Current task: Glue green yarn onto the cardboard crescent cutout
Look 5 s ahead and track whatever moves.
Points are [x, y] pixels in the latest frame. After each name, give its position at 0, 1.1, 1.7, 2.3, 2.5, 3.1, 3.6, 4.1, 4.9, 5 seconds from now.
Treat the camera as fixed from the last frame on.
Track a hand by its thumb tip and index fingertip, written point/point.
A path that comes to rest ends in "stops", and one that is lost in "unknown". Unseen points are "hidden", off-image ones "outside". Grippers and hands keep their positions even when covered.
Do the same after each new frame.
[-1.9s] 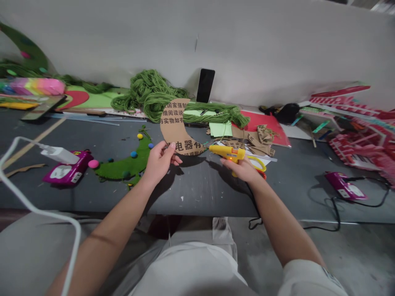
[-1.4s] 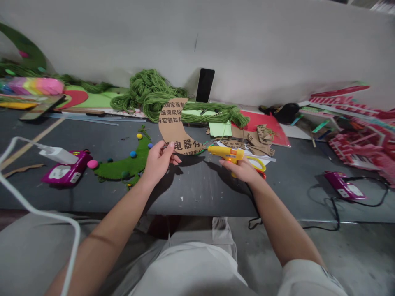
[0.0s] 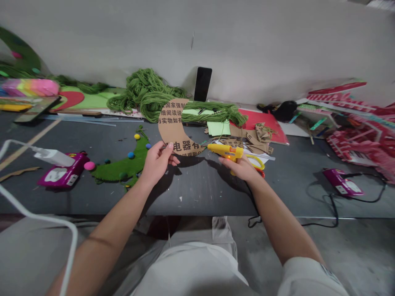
cardboard crescent cutout: [171, 132] [171, 131] [170, 131] [173, 132] [174, 131] [172, 130] [167, 133] [166, 133] stops
yellow hot glue gun: [227, 151] [226, 153] [225, 153] [226, 152] [226, 153] [224, 154] [233, 149] [237, 146] [229, 148] [229, 148]
right hand: [220, 159]/[220, 162] [218, 161]/[219, 162] [218, 161]/[218, 164] [219, 160]/[217, 158] [219, 160]/[216, 157] [218, 162]/[216, 160] [223, 154]/[222, 158] [228, 151]/[224, 156] [220, 153]/[218, 160] [220, 154]/[218, 160]

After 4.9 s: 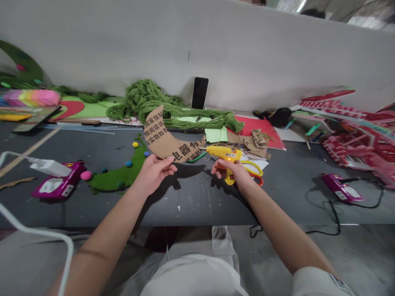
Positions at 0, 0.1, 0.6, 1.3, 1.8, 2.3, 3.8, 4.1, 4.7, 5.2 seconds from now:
cardboard crescent cutout: [162, 143] [162, 143] [162, 143] [164, 144] [163, 144] [162, 144] [176, 149] [178, 152] stops
yellow hot glue gun: [226, 155] [226, 155] [226, 155] [231, 152] [228, 154] [225, 155] [218, 168] [216, 169] stops
left hand: [176, 159]/[172, 157] [176, 159]/[172, 157] [176, 158]/[173, 157] [178, 160]/[175, 158] [176, 159]/[173, 157] [177, 159]/[174, 157] [168, 149]/[171, 144] stops
right hand: [218, 161]/[216, 167] [218, 161]/[216, 167] [218, 160]/[216, 167] [222, 157]/[221, 164] [219, 159]/[218, 168] [217, 162]/[216, 170] [215, 179]/[217, 185] [211, 179]/[218, 187] stops

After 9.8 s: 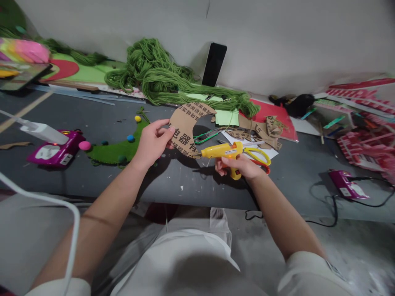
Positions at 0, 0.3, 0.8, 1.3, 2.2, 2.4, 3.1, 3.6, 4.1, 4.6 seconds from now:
cardboard crescent cutout: [182, 125] [178, 121] [165, 117] [167, 121] [166, 121] [162, 125] [165, 140] [166, 142] stops
yellow hot glue gun: [225, 152] [226, 149] [231, 142] [232, 139] [230, 139] [235, 136] [233, 138] [227, 141] [233, 139] [228, 140]
left hand: [176, 129]/[173, 121] [174, 128]/[171, 124] [175, 135]/[172, 124] [178, 136]/[174, 126] [175, 134]/[174, 126] [174, 138]/[175, 127] [182, 149]/[178, 138] stops
right hand: [221, 160]/[221, 170] [222, 156]/[222, 167] [226, 145]/[222, 155] [228, 142]/[222, 152] [225, 142]/[220, 153] [230, 138]/[223, 148] [228, 141]/[221, 151] [221, 143]/[215, 154] [228, 139]/[220, 149] [223, 143]/[216, 154]

